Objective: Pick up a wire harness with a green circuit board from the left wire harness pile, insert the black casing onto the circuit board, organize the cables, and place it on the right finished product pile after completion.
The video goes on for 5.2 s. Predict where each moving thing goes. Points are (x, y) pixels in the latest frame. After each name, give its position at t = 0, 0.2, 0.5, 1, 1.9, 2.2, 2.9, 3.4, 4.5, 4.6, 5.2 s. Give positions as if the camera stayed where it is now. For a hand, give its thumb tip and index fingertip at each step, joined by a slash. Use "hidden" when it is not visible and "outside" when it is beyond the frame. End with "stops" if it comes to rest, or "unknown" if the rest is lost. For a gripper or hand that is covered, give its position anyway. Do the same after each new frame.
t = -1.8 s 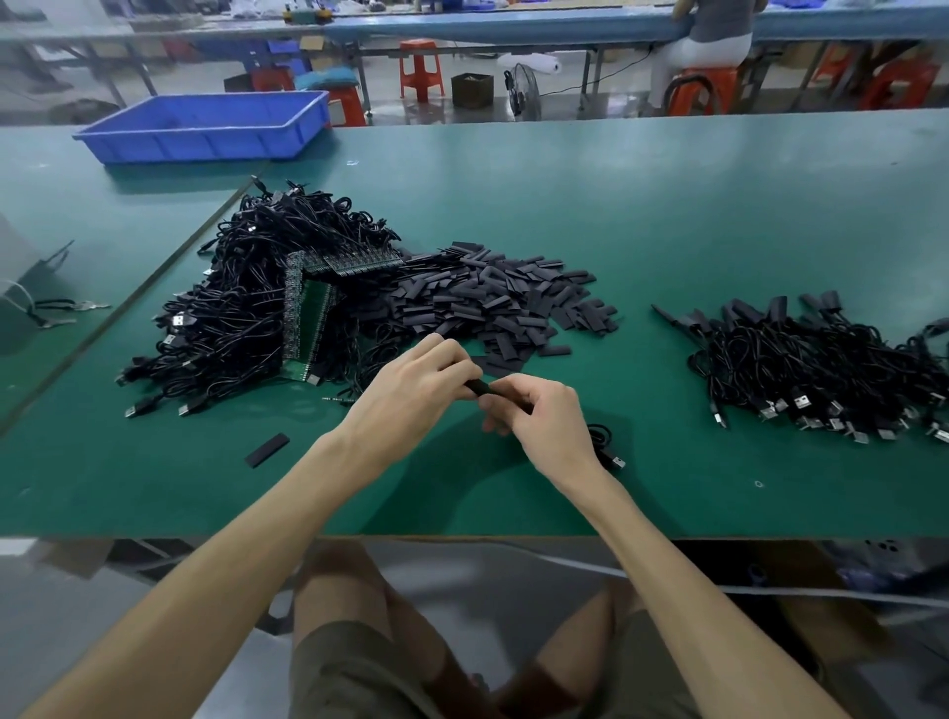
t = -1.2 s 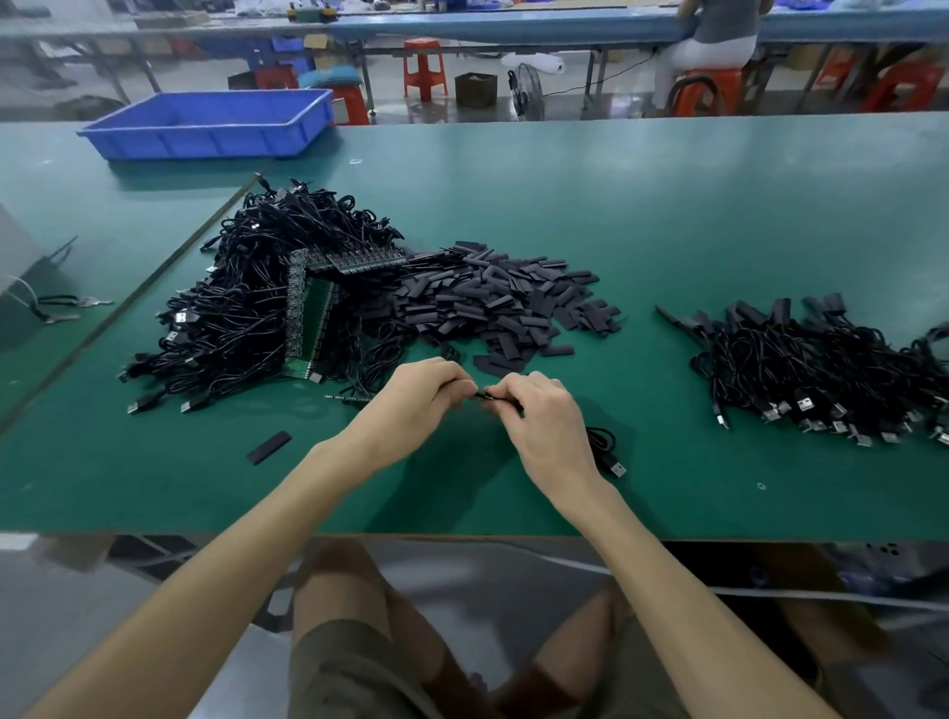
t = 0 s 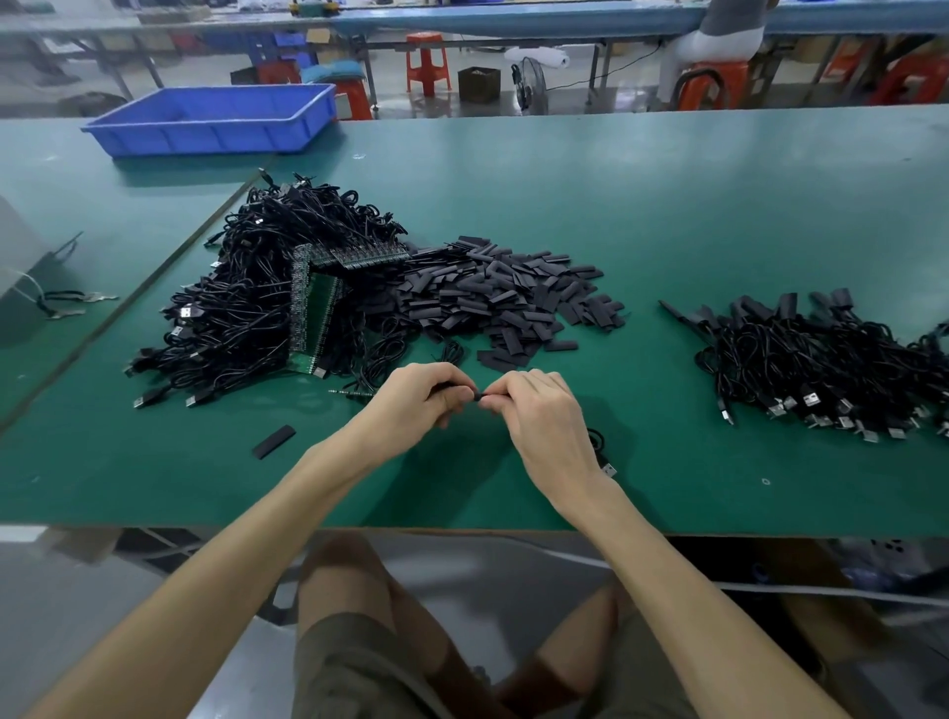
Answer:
black USB cable with small green circuit board: (592, 439) (589, 439) (586, 437) (586, 443) (587, 442) (587, 443) (585, 441) (586, 444) (713, 455) (721, 462) (714, 398)
flat black casing: (461, 390) (458, 387) (453, 387) (454, 397) (463, 387) (465, 391) (467, 391) (464, 395) (599, 379) (605, 376) (629, 344)
flat black casing: (273, 442) (273, 442) (273, 442) (273, 442) (273, 442) (273, 442) (273, 442) (273, 442) hidden hidden (295, 434)
left hand: (464, 392)/(471, 398) (460, 386)/(466, 393) (453, 383)/(461, 390) (458, 397)/(466, 398) (444, 376)/(450, 372) (456, 379)/(451, 371) (463, 377)/(446, 373) (459, 381)/(444, 380) (386, 394)/(384, 393) (335, 397)/(327, 393) (288, 441)/(275, 437)
right hand: (488, 401)/(500, 400) (484, 402)/(497, 396) (487, 399)/(495, 396) (484, 404)/(491, 402) (484, 401)/(497, 404) (483, 402)/(496, 405) (481, 401)/(495, 411) (480, 404)/(494, 413) (607, 393)/(606, 366) (602, 394)/(607, 360) (627, 355)/(617, 357)

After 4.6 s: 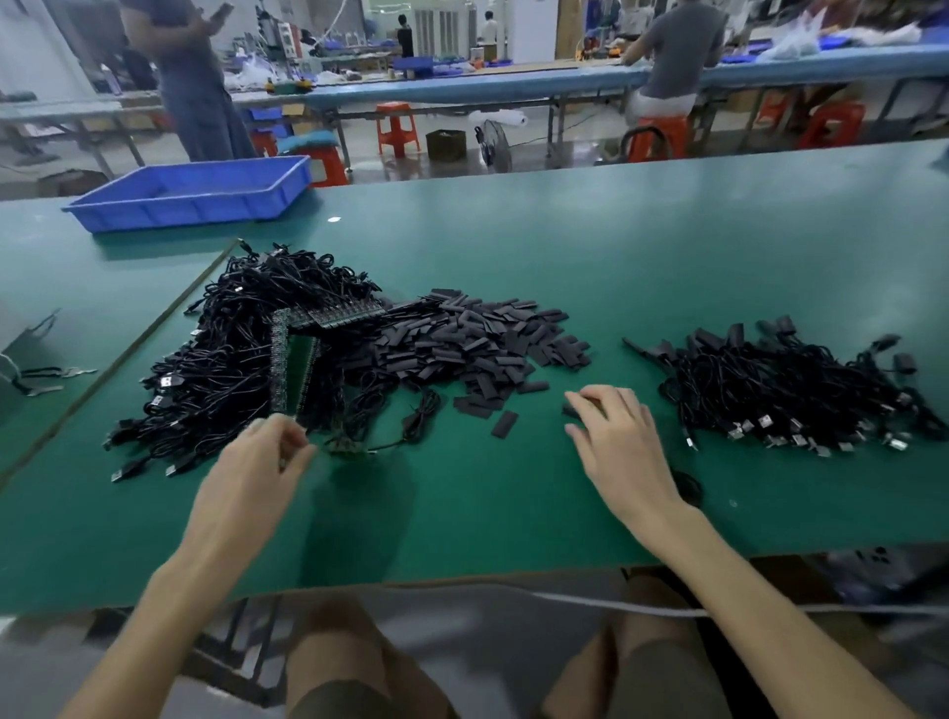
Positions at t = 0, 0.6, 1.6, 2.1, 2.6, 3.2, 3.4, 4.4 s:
black USB cable with small green circuit board: (684, 483) (671, 423) (660, 411) stops
black USB cable with small green circuit board: hidden hidden (428, 412) (428, 406) (437, 398) (511, 379) (535, 363) (580, 433)
flat black casing: (572, 411) (592, 379) stops
flat black casing: hidden hidden (408, 424) (408, 424) (408, 424) (408, 424) (417, 433) (450, 440)
bunch of black cables on joined green circuit boards: (359, 422) (359, 422) (349, 423) (345, 420) (342, 413) (334, 413) (345, 428) (345, 428)
left hand: (317, 451)/(309, 447) (271, 499)/(257, 496) (399, 461)/(406, 455) (397, 456)/(407, 448) (398, 440)/(399, 441) (384, 455)/(374, 432) (405, 433)/(418, 407) (461, 443)/(466, 434)
right hand: (574, 428)/(576, 395) (594, 388)/(585, 391) (414, 460)/(413, 453) (409, 461)/(425, 461) (415, 450)/(427, 453) (534, 309)/(530, 309) (552, 288)/(544, 284) (493, 440)/(484, 425)

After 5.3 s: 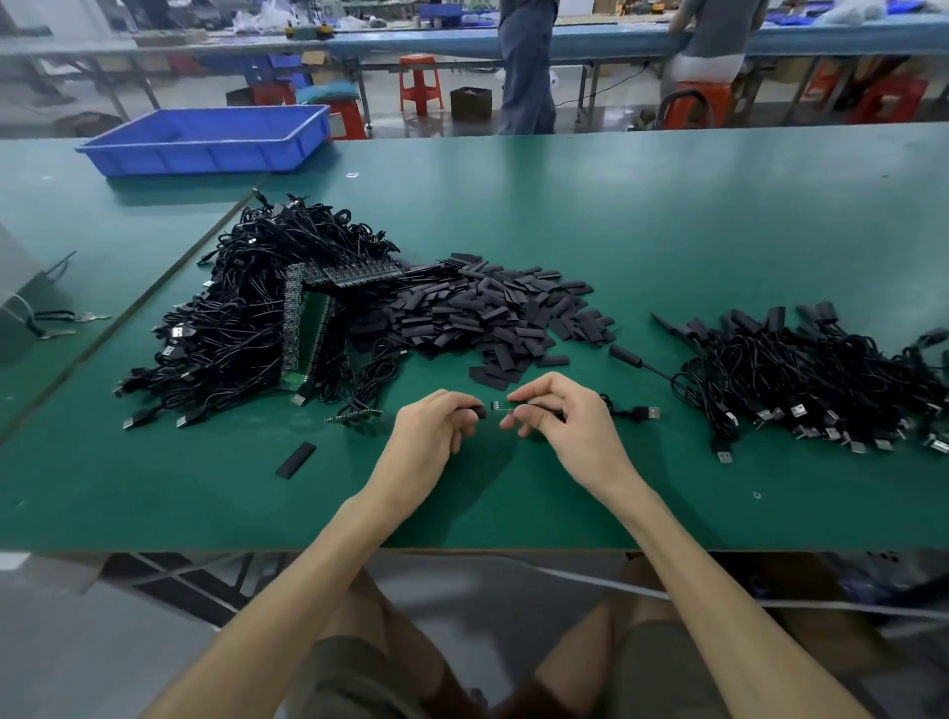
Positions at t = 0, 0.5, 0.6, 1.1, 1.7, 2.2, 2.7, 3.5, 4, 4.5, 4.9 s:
black USB cable with small green circuit board: (602, 406) (598, 404) (597, 404) (594, 405) (587, 414) stops
flat black casing: (474, 411) (477, 411) (477, 409) (480, 416) (476, 414) (479, 418) (483, 422) stops
left hand: (457, 410)/(476, 411) (467, 406)/(487, 414) (469, 406)/(487, 413) (472, 412)/(488, 418) (466, 409)/(482, 415) (470, 412)/(483, 412) (472, 423)/(488, 416) (472, 427)/(468, 418) (474, 430)/(479, 416) (463, 427)/(467, 427) (479, 433)/(482, 412)
right hand: (518, 408)/(516, 403) (513, 412)/(511, 410) (510, 412)/(511, 410) (505, 424)/(507, 416) (505, 420)/(503, 418) (504, 421)/(500, 427) (502, 426)/(506, 438) (499, 421)/(509, 438) (499, 422)/(506, 438) (496, 428)/(493, 417) (501, 425)/(498, 425)

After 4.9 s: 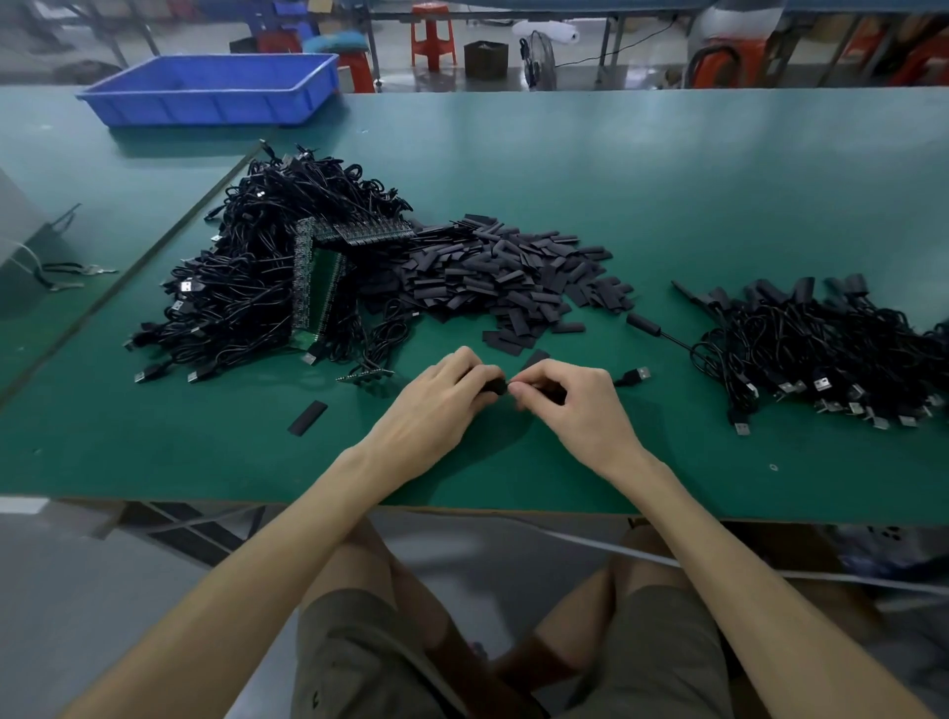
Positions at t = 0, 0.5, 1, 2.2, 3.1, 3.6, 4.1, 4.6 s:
black USB cable with small green circuit board: (599, 384) (599, 383) (600, 384) (602, 392) (609, 402) stops
left hand: (491, 396)/(494, 375) (482, 399)/(495, 384) (486, 398)/(497, 383) (465, 397)/(485, 391) (464, 393)/(483, 399) (458, 397)/(480, 399) (475, 398)/(483, 402) (462, 399)/(482, 406)

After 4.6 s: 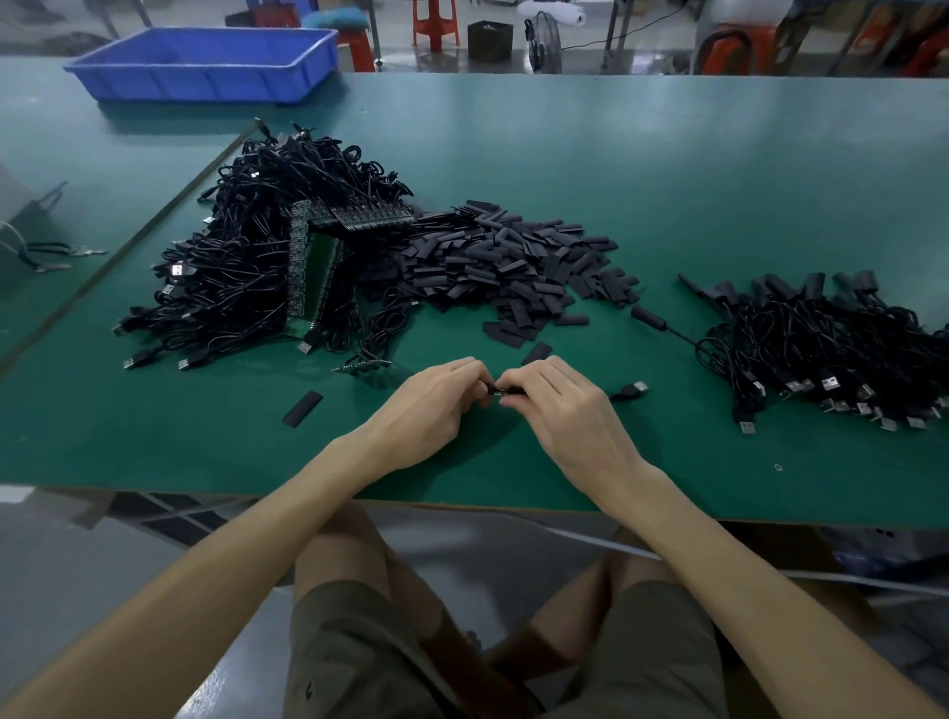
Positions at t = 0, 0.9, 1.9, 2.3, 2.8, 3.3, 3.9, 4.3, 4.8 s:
left hand: (462, 391)/(483, 399) (488, 390)/(487, 404) (486, 372)/(489, 392) (486, 378)/(493, 390) (492, 385)/(497, 389) (492, 394)/(493, 378) (491, 398)/(495, 383) (487, 393)/(495, 376) (492, 393)/(498, 374)
right hand: (509, 393)/(511, 383) (514, 393)/(516, 399) (516, 390)/(520, 386) (513, 391)/(515, 388) (512, 391)/(520, 393) (514, 393)/(527, 396) (516, 390)/(526, 399) (508, 395)/(520, 380) (516, 389)/(522, 384)

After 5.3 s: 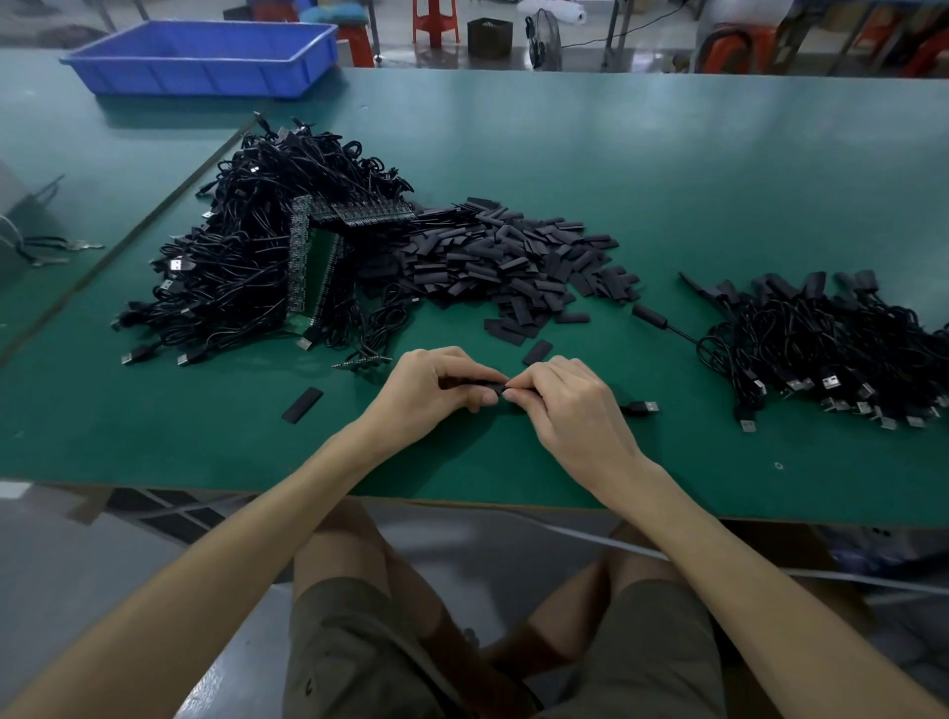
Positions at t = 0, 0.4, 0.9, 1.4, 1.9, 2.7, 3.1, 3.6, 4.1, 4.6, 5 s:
black USB cable with small green circuit board: (620, 406) (625, 414) (625, 414) (627, 415) (631, 418) (691, 422) (706, 421) (720, 380) stops
flat black casing: (488, 385) (494, 369) (494, 371) (493, 375) (495, 377) (578, 356) (619, 339) (666, 313) stops
bunch of black cables on joined green circuit boards: (377, 338) (377, 338) (377, 338) (377, 338) (377, 338) (377, 338) (374, 345) (414, 351) (422, 356) (424, 353) (425, 349)
left hand: (494, 395)/(502, 377) (476, 367)/(484, 353) (477, 363)/(475, 364) (484, 370)/(473, 363) (487, 374)/(473, 367) (471, 374)/(490, 358) (375, 373)/(370, 353) (442, 372)/(434, 348) (451, 383)/(443, 371) (456, 382)/(458, 374) (460, 377)/(458, 373)
right hand: (516, 390)/(526, 392) (521, 383)/(527, 379) (523, 386)/(531, 386) (521, 387)/(530, 386) (523, 386)/(532, 387) (581, 362)/(584, 334) (611, 369)/(599, 349) (609, 346)/(606, 326) (450, 384)/(451, 367) (467, 388)/(473, 380) (471, 387)/(477, 380)

